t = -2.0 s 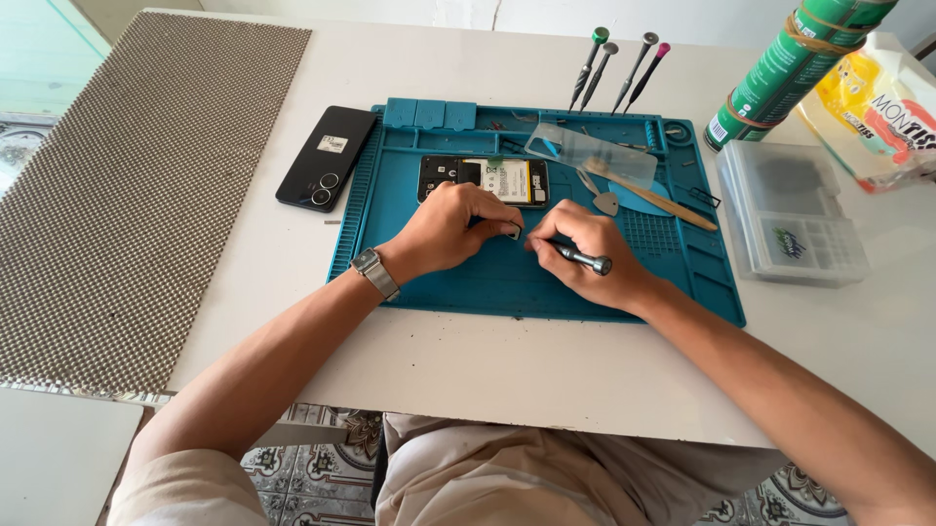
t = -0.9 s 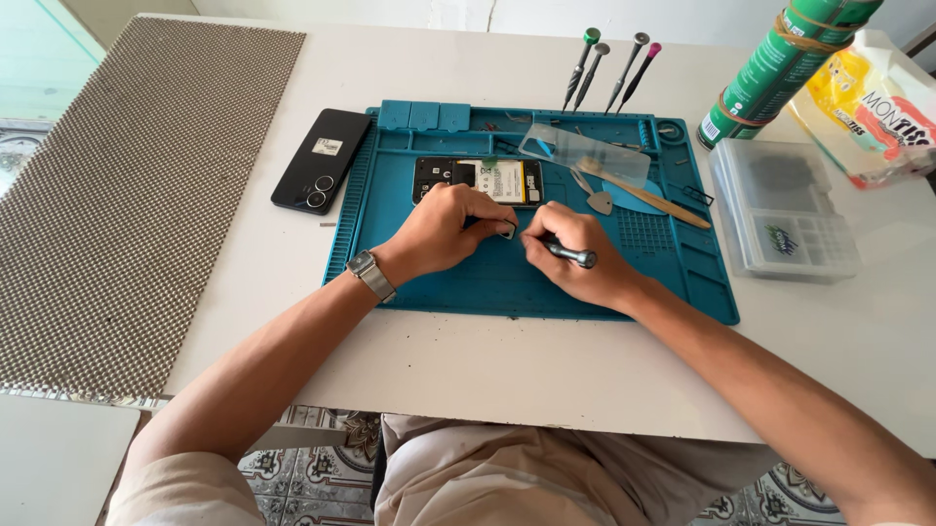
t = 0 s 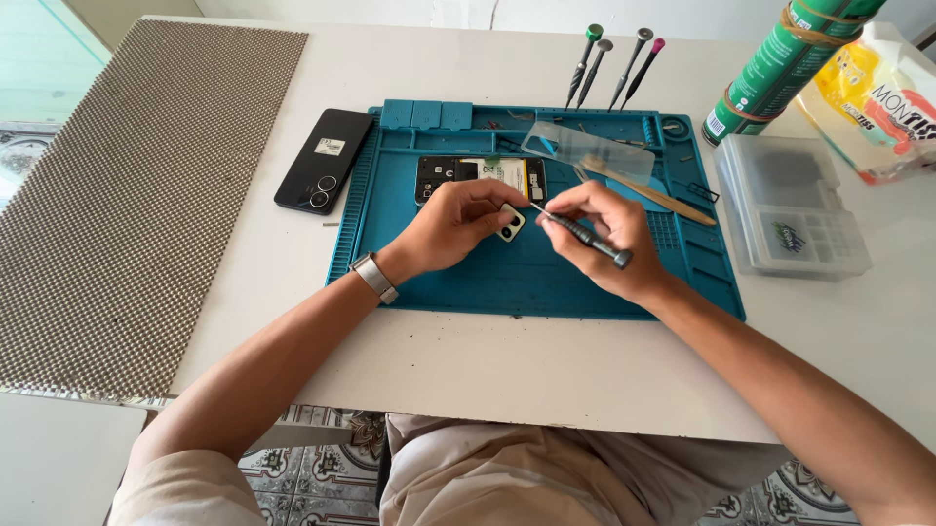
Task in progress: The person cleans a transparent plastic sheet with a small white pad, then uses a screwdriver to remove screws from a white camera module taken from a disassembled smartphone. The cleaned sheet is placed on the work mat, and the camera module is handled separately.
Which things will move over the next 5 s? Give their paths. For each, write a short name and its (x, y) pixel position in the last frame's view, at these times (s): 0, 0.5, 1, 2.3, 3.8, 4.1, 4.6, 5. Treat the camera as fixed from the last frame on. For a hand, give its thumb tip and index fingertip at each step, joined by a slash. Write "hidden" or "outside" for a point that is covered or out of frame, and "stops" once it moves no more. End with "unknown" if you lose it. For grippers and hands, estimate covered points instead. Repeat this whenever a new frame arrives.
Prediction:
dark grey precision screwdriver: (581, 234) (574, 238) (577, 245) (571, 250) (572, 250) (573, 251) (573, 261) (580, 264)
right hand: (550, 228)/(554, 217) (542, 235)/(542, 232) (539, 241)/(546, 239) (531, 245)/(535, 244) (532, 251)/(541, 249) (531, 253)/(540, 251) (535, 253)/(539, 247) (546, 242)/(552, 231)

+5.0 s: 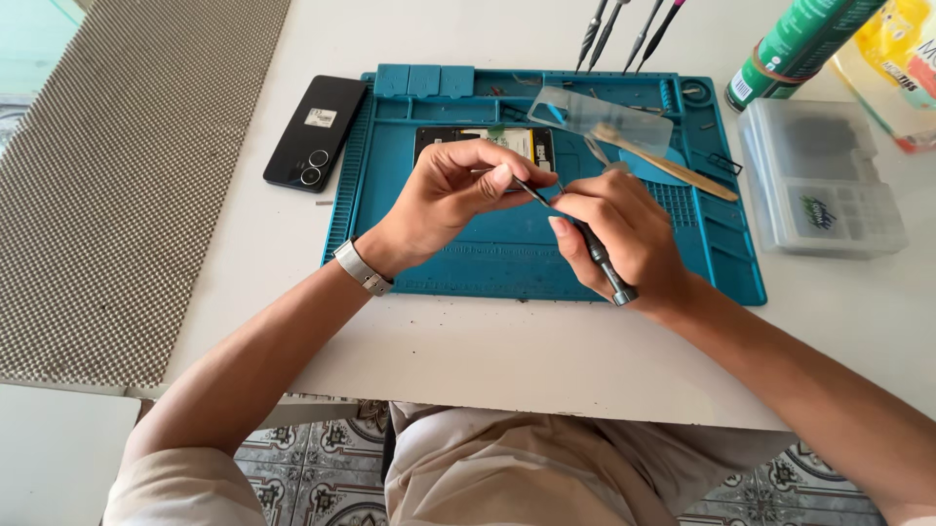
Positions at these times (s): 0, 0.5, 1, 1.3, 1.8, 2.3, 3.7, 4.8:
white camera module: (524, 186) (521, 187) (519, 202) (517, 202) (518, 201) (517, 200) (515, 200) (515, 208)
dark grey precision screwdriver: (591, 243) (590, 232) (580, 233) (585, 224) (589, 219) (585, 222) (587, 216) (581, 222)
left hand: (508, 176)/(528, 181) (510, 171)/(526, 173) (513, 187)/(526, 190) (512, 185)/(525, 189) (514, 184)/(525, 189) (513, 186)/(524, 187) (510, 186)/(521, 180) (506, 200)/(515, 200)
right hand: (554, 219)/(561, 207) (553, 210)/(552, 192) (542, 226)/(536, 215) (546, 216)/(539, 202) (550, 217)/(540, 207) (545, 216)/(537, 203) (543, 212)/(535, 206) (540, 225)/(529, 217)

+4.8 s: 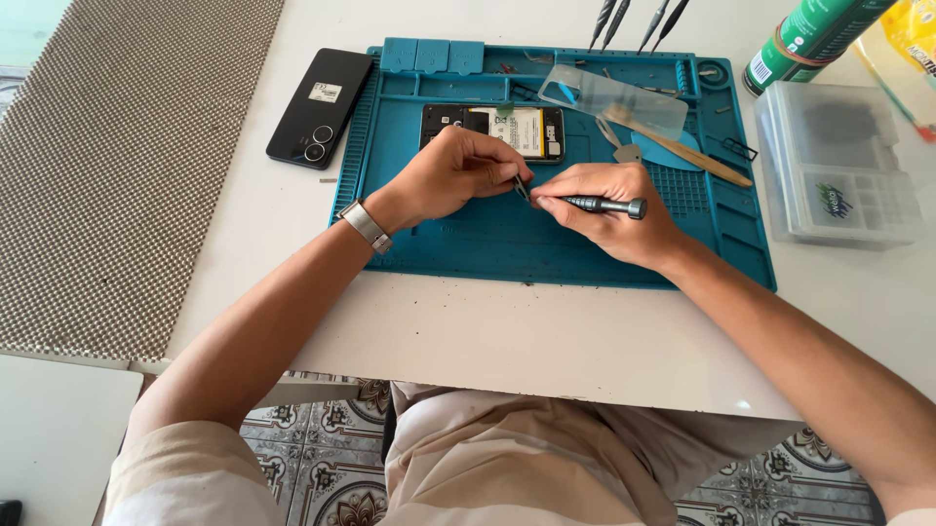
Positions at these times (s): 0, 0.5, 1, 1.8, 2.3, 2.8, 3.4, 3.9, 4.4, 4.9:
white camera module: (522, 188) (523, 179) (524, 181) (520, 179) (524, 173) (545, 181) (533, 172) (524, 165) stops
dark grey precision screwdriver: (591, 203) (592, 200) (590, 191) (594, 199) (617, 195) (625, 210) (635, 195) (593, 214) stops
left hand: (513, 180)/(523, 180) (519, 169)/(528, 168) (519, 168)/(528, 166) (516, 160)/(523, 159) (513, 150)/(521, 160) (528, 161)/(543, 172) (518, 153)/(531, 159) (508, 143)/(526, 149) (504, 144)/(525, 147) (506, 144)/(536, 150)
right hand: (548, 206)/(537, 197) (548, 198)/(547, 185) (547, 187)/(543, 178) (555, 201)/(546, 188) (561, 178)/(561, 184) (581, 184)/(574, 182) (589, 176)/(607, 208) (570, 203)/(562, 173) stops

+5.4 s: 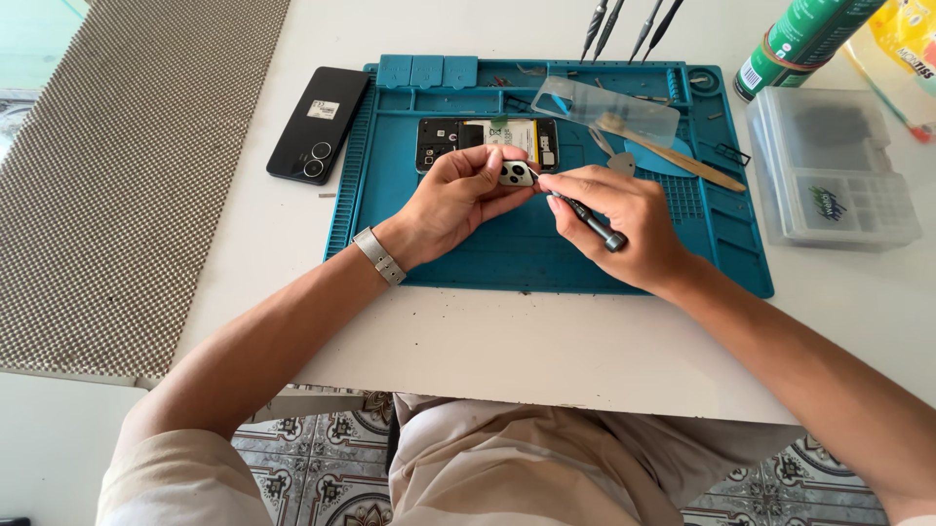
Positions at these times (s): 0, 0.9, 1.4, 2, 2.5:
dark grey precision screwdriver: (582, 213) (585, 224) (584, 230) (706, 134) (713, 127)
wooden-handled brush: (674, 156) (674, 156) (674, 156) (662, 143) (660, 182)
left hand: (498, 156)/(525, 158) (504, 167)/(524, 175) (507, 169)/(511, 177) (513, 161)/(519, 166) (516, 150)/(533, 159)
right hand: (553, 205)/(545, 181) (555, 214)/(542, 191) (553, 221)/(536, 196) (708, 149)/(703, 137) (677, 163)/(714, 131)

